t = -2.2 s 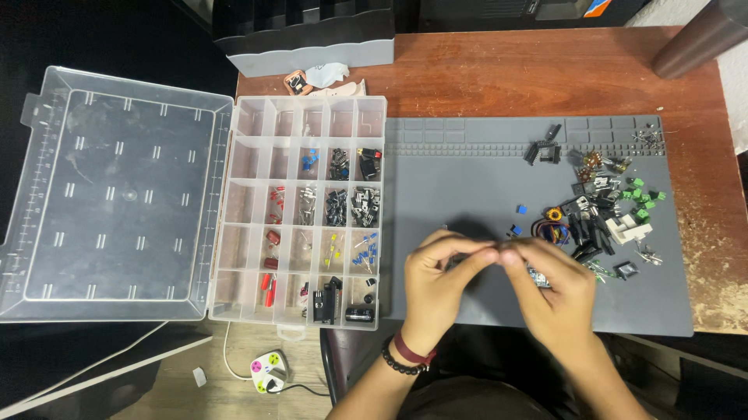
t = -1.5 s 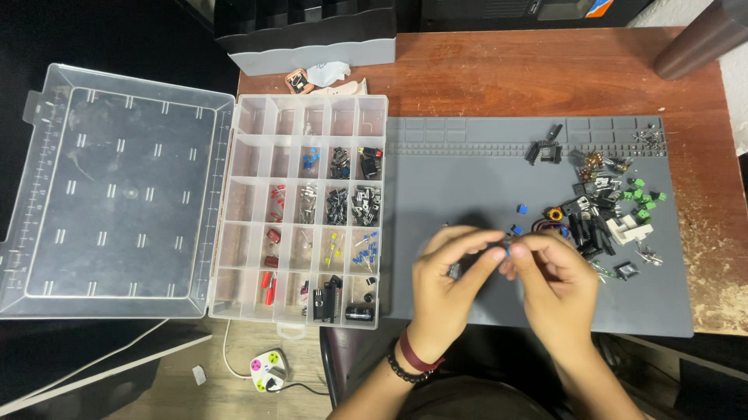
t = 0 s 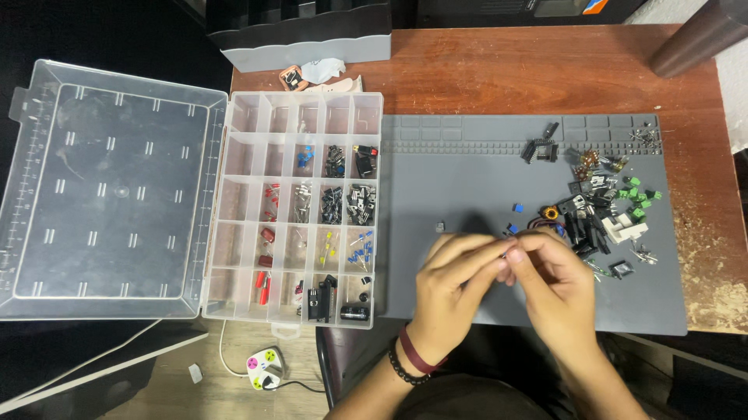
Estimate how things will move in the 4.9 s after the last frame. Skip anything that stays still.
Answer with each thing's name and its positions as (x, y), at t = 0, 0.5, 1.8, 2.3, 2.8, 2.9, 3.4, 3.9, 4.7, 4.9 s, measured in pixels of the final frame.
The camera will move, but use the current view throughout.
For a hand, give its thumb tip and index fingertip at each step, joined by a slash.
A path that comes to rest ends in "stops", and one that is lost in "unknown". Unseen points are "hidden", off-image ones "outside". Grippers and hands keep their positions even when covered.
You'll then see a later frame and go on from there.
small blue trimmer component: (518, 209) (518, 209) (518, 209) (518, 209) (515, 209) (514, 211) (506, 225) (496, 244) (494, 254) (504, 247)
left hand: (498, 260)/(510, 242) (485, 244)/(493, 246) (300, 163)/(299, 154) (343, 167)/(345, 160) (473, 238)/(478, 225) (479, 241)/(487, 221) (486, 237)/(497, 225) (495, 248)/(490, 248) (486, 248)/(489, 251) (492, 251)/(498, 236)
right hand: (512, 251)/(506, 259) (503, 253)/(498, 240) (493, 260)/(493, 278) (533, 228)/(535, 224) (518, 213)/(519, 204) (513, 211)/(509, 206) (494, 234)/(497, 228) (502, 248)/(500, 244) (495, 259)/(498, 249) (514, 249)/(504, 249)

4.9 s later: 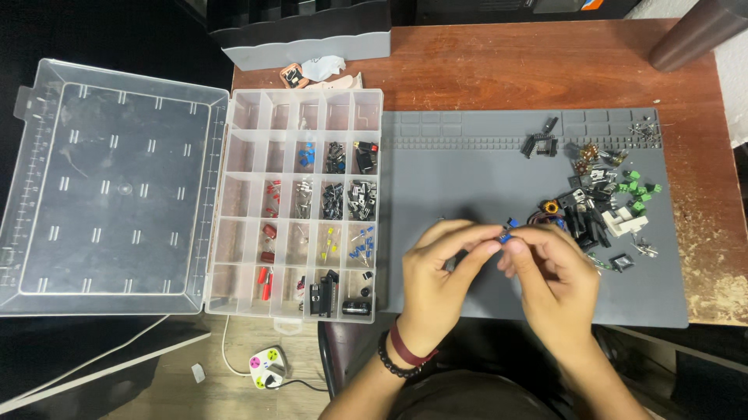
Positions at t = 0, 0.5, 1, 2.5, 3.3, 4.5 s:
small blue trimmer component: (513, 223) (513, 223) (513, 223) (513, 223) (501, 226) (495, 247)
left hand: (492, 244)/(498, 229) (498, 250)/(506, 245) (489, 243)/(499, 250) (369, 176)/(363, 169) (494, 248)/(496, 223) (491, 253)/(492, 237)
right hand: (514, 242)/(504, 242) (507, 253)/(507, 230) (508, 245)/(505, 239) (523, 231)/(526, 224) (498, 236)/(501, 222) (504, 247)/(501, 264)

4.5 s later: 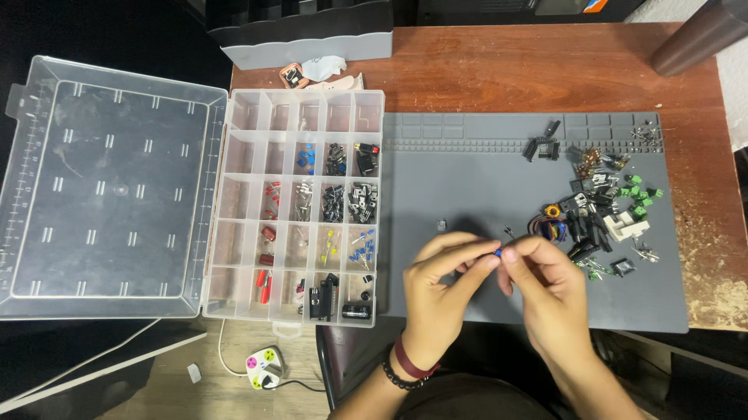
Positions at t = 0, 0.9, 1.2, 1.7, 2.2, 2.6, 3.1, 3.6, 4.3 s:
left hand: (494, 258)/(495, 242) (482, 253)/(485, 248) (492, 260)/(498, 261) (493, 264)/(490, 260) (492, 258)/(492, 264) (484, 266)/(494, 254) (325, 174)/(328, 165) (290, 168)/(305, 152) (436, 225)/(431, 208)
right hand: (507, 252)/(503, 269) (492, 259)/(492, 249) (502, 261)/(496, 257) (500, 270)/(488, 246) (504, 261)/(504, 259) (499, 263)/(487, 277) (493, 268)/(484, 269) (524, 245)/(527, 232) (508, 238)/(515, 239)

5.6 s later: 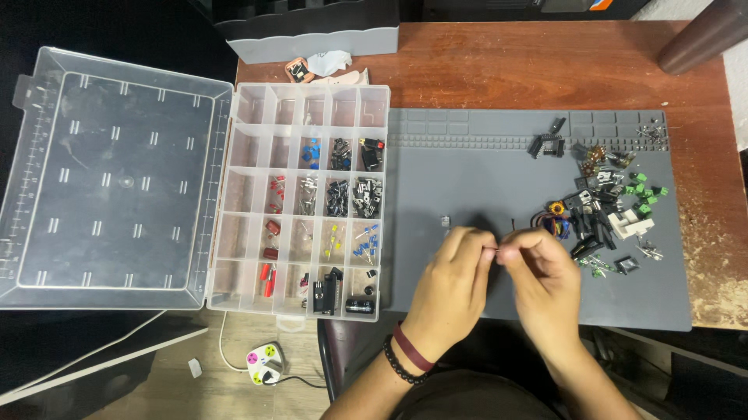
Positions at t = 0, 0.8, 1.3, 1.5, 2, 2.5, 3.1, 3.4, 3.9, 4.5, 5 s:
tiny red component with thin leads: (513, 224) (513, 224) (513, 224) (513, 224) (509, 229) (488, 247) (483, 237) (481, 247) (479, 253) (471, 261) hidden
left hand: (486, 252)/(491, 251) (476, 258)/(479, 257) (329, 199)/(328, 197) (319, 198)/(323, 190) (401, 218)/(405, 209) (476, 254)/(484, 247) (464, 242)/(471, 232) (469, 249)/(478, 240) (469, 257)/(471, 260) (465, 261)/(462, 264) (423, 293)/(422, 292)
right hand: (505, 246)/(503, 257) (492, 250)/(488, 263) (511, 243)/(514, 253) (520, 240)/(522, 245) (516, 242)/(518, 236) (494, 258)/(491, 253) (502, 252)/(496, 242) (490, 257)/(481, 260) (488, 260)/(487, 254) (479, 271)/(474, 267) (482, 264)/(482, 262)

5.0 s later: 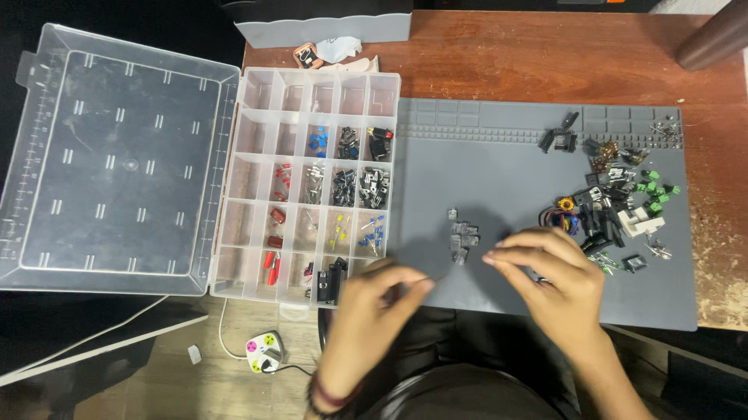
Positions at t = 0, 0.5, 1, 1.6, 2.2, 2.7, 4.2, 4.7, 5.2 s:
blue micro servo with orange cable: (562, 220) (562, 220) (562, 220) (563, 220) (519, 232) (476, 236) (470, 248) (416, 243) (433, 235)
left hand: (429, 286)/(428, 285) (297, 280)/(288, 282) (326, 264)/(312, 261) (503, 321)/(494, 316) (513, 263)/(502, 210) (483, 244)/(480, 224) (476, 257)/(480, 239) (422, 251)/(419, 235) (431, 251)/(430, 215)
right hand: (491, 258)/(490, 256) (490, 259)/(493, 260) (485, 254)/(489, 233) (539, 235)/(560, 207) (523, 247)/(537, 218) (554, 227)/(562, 220) (562, 203)/(556, 204) (645, 161)/(646, 176) (566, 225)/(609, 191)

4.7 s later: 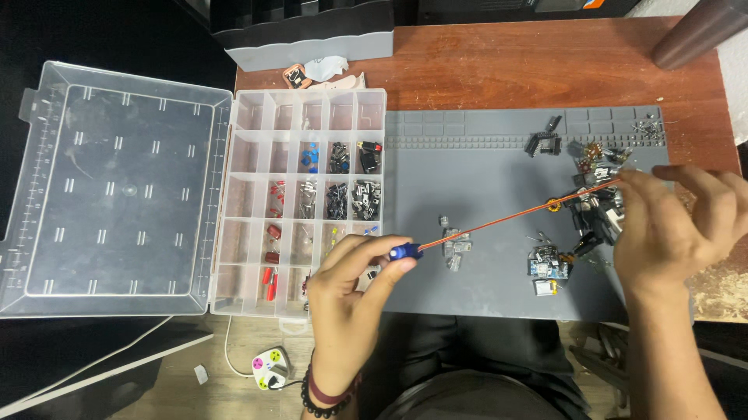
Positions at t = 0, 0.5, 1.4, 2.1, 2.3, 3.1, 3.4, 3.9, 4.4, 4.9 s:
blue micro servo with orange cable: (406, 252) (420, 244) (478, 260) (475, 235) (476, 243) (473, 245) (471, 234) (478, 245) (480, 254) (464, 232)
left hand: (410, 260)/(406, 244) (419, 259)/(417, 225) (484, 266)/(479, 251) (472, 245)/(476, 226) (476, 254)/(482, 231) (477, 251)/(475, 240) (473, 240)/(472, 226) (483, 253)/(485, 240) (491, 267)/(483, 243) (469, 240)/(463, 224)
right hand: (623, 161)/(624, 176) (548, 227)/(585, 192) (490, 249)/(484, 237) (487, 259)/(482, 251) (500, 253)/(497, 247) (486, 244)/(481, 239) (476, 250)/(469, 247) (507, 243)/(505, 248) (494, 242)/(489, 250) (474, 255)/(474, 248)

